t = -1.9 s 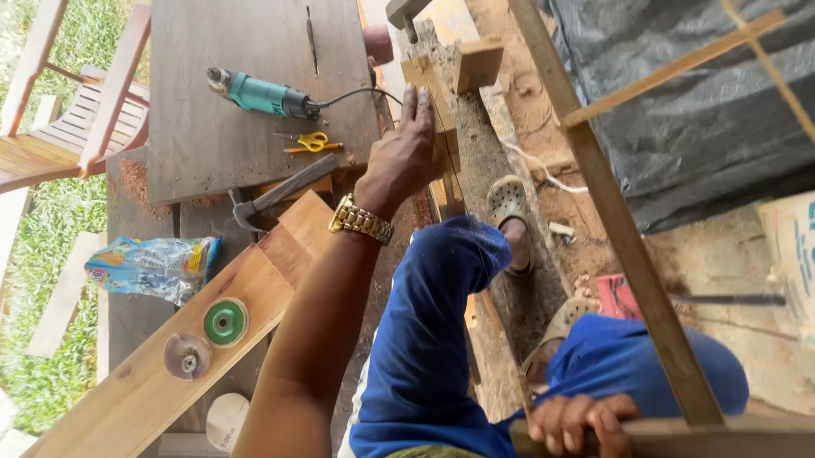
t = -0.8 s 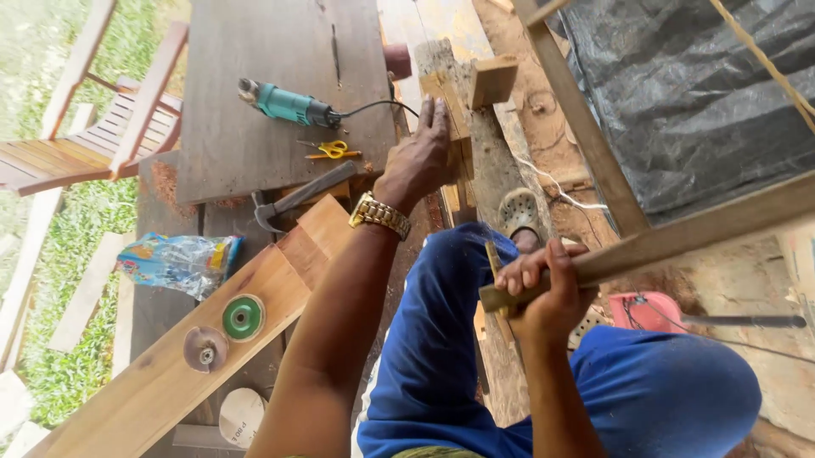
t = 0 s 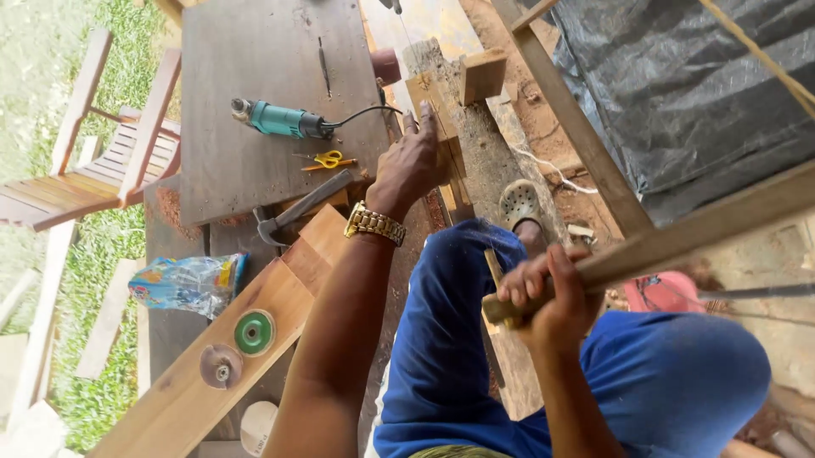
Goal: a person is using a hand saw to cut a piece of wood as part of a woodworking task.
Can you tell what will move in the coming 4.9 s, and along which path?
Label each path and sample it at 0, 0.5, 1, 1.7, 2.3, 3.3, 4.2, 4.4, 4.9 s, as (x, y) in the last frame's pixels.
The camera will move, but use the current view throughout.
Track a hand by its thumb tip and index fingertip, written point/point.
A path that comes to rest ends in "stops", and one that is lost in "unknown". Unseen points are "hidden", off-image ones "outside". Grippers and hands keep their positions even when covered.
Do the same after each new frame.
wooden frame bow saw: (562, 99) (568, 136) (586, 159) (585, 151) (561, 99) (594, 155) (593, 159) (557, 100) (597, 168)
left hand: (435, 152)/(417, 101) (448, 170)/(419, 99) (449, 171)/(420, 101) (446, 175)/(420, 103) (432, 153)/(417, 102) (437, 168)/(420, 101) (441, 171)/(419, 103) (435, 166)/(418, 104) (445, 172)/(419, 102)
right hand: (559, 251)/(548, 286) (577, 307)/(569, 330) (617, 402)/(611, 413) (601, 369)/(597, 378) (561, 264)/(555, 294) (623, 402)/(617, 411) (618, 400)/(611, 405) (558, 259)/(547, 286) (625, 416)/(616, 420)

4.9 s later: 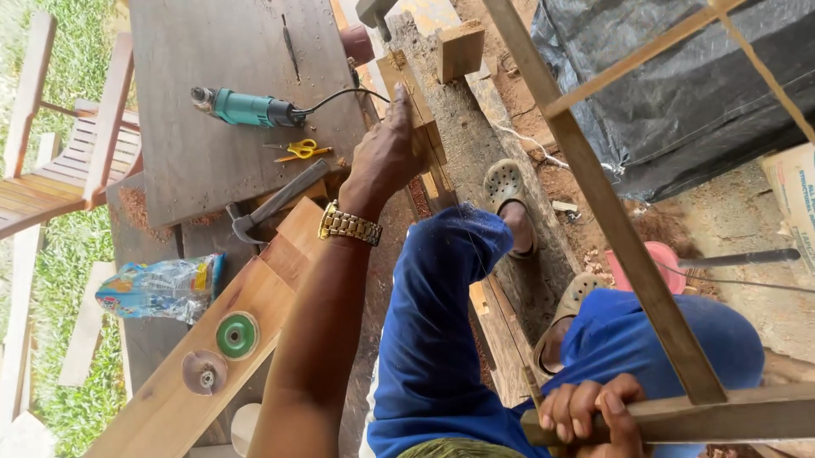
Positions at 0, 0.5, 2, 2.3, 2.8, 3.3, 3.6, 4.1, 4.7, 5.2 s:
wooden frame bow saw: (579, 146) (554, 96) (555, 96) (575, 138) (565, 94) (530, 52) (563, 98) (532, 46) (553, 85) (576, 133)
left hand: (423, 156)/(391, 82) (411, 150)/(391, 82) (425, 157)/(392, 83) (420, 153)/(390, 81) (417, 142)/(392, 85) (416, 142)/(391, 85) (412, 136)/(393, 83) (414, 135)/(391, 83) (411, 138)/(392, 83) (419, 148)/(392, 84)
right hand: (613, 396)/(604, 401) (557, 268)/(549, 298) (556, 273)/(551, 295) (617, 393)/(607, 398) (587, 291)/(578, 308) (545, 203)/(531, 239) (609, 329)/(600, 339) (543, 198)/(527, 237) (568, 277)/(557, 298) (627, 393)/(630, 394)

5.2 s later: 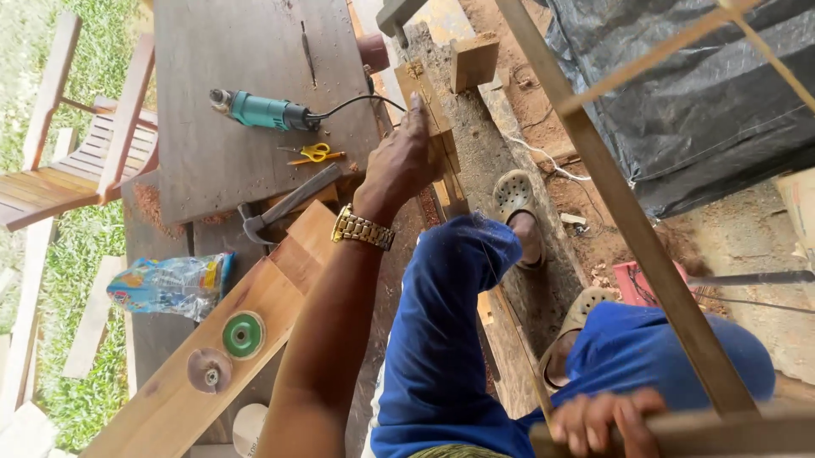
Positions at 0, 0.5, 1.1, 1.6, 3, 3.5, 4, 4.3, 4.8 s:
wooden frame bow saw: (591, 146) (562, 81) (552, 79) (591, 156) (595, 160) (565, 90) (569, 117) (569, 107) (560, 96)
left hand: (432, 156)/(409, 92) (428, 149)/(410, 91) (432, 158)/(408, 92) (432, 157)/(409, 91) (442, 171)/(413, 90) (427, 156)/(413, 92) (435, 157)/(409, 91) (430, 163)/(410, 92) (427, 145)/(411, 92)
right hand: (635, 409)/(639, 410) (554, 243)/(546, 271) (552, 240)/(541, 274) (612, 405)/(607, 416) (628, 407)/(627, 414) (551, 247)/(550, 269) (563, 299)/(556, 320) (564, 277)/(572, 292) (552, 258)/(546, 291)

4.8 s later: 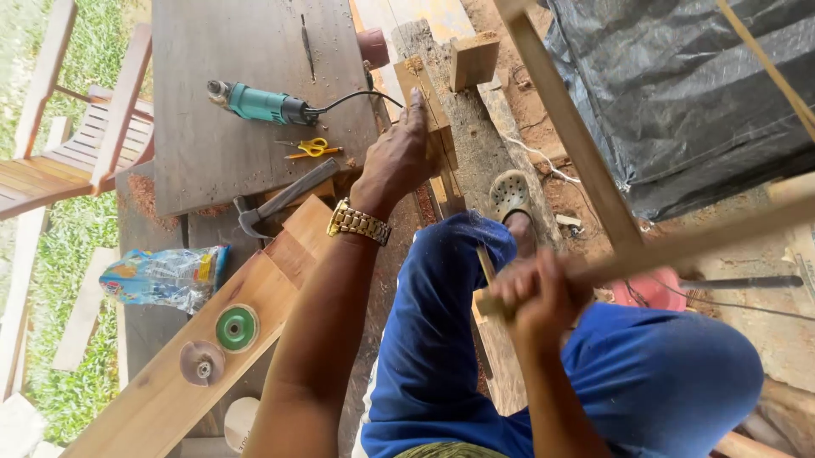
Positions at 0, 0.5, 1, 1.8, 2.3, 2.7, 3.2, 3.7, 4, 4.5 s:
wooden frame bow saw: (555, 95) (589, 150) (562, 101) (573, 121) (548, 80) (583, 158) (565, 100) (567, 119) (575, 116) (553, 92)
left hand: (423, 141)/(408, 88) (425, 141)/(409, 84) (425, 138)/(409, 86) (428, 141)/(409, 89) (427, 153)/(408, 87) (432, 162)/(410, 89) (425, 152)/(409, 88) (422, 145)/(409, 90) (430, 162)/(411, 85) (427, 159)/(409, 86)
right hand: (544, 255)/(537, 287) (622, 408)/(615, 414) (569, 281)/(557, 305) (568, 312)/(577, 320) (539, 242)/(533, 273) (621, 413)/(617, 417) (554, 268)/(549, 293) (564, 286)/(550, 315) (568, 284)/(564, 308) (540, 241)/(534, 264)

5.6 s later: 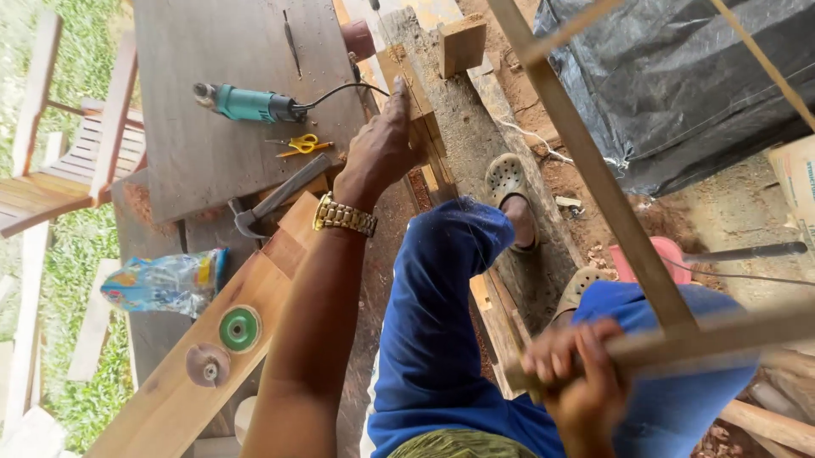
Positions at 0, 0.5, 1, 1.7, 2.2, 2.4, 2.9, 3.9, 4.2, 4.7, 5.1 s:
wooden frame bow saw: (570, 125) (534, 63) (565, 122) (577, 125) (561, 104) (579, 133) (558, 97) (567, 79) (515, 24) (563, 93) (531, 58)
left hand: (420, 149)/(392, 77) (414, 143)/(390, 79) (405, 132)/(391, 79) (412, 120)/(395, 76) (409, 124)/(394, 76) (409, 131)/(395, 78) (409, 123)/(396, 79) (414, 125)/(391, 75) (416, 124)/(391, 77) (410, 126)/(390, 79) (405, 124)/(396, 76)
right hand: (591, 334)/(587, 343) (535, 218)/(527, 250) (594, 346)/(588, 357) (607, 378)/(599, 389) (588, 313)/(581, 328) (617, 392)/(608, 399) (579, 289)/(571, 313) (634, 351)/(630, 362) (536, 175)/(525, 208) (624, 339)/(615, 344) (566, 221)/(555, 256)

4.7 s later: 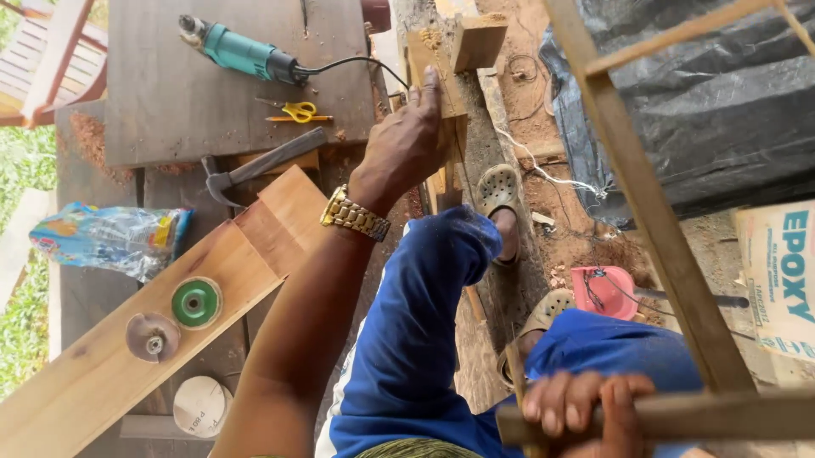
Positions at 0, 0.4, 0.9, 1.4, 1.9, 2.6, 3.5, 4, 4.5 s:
wooden frame bow saw: (615, 127) (609, 87) (590, 56) (614, 102) (612, 65) (604, 60) (605, 122) (572, 48) (579, 49)
left hand: (434, 120)/(423, 64) (428, 117)/(428, 62) (434, 118)/(423, 60) (435, 121)/(420, 61) (436, 124)/(422, 61) (436, 131)/(425, 62) (438, 121)/(425, 58) (435, 123)/(423, 65) (518, 285)/(532, 208)
right hand: (625, 391)/(618, 396) (603, 267)/(580, 300) (571, 233)/(547, 265) (632, 399)/(620, 416) (611, 263)/(578, 297) (590, 244)/(568, 277) (599, 374)/(589, 381) (552, 225)/(544, 244) (537, 229)/(536, 230)

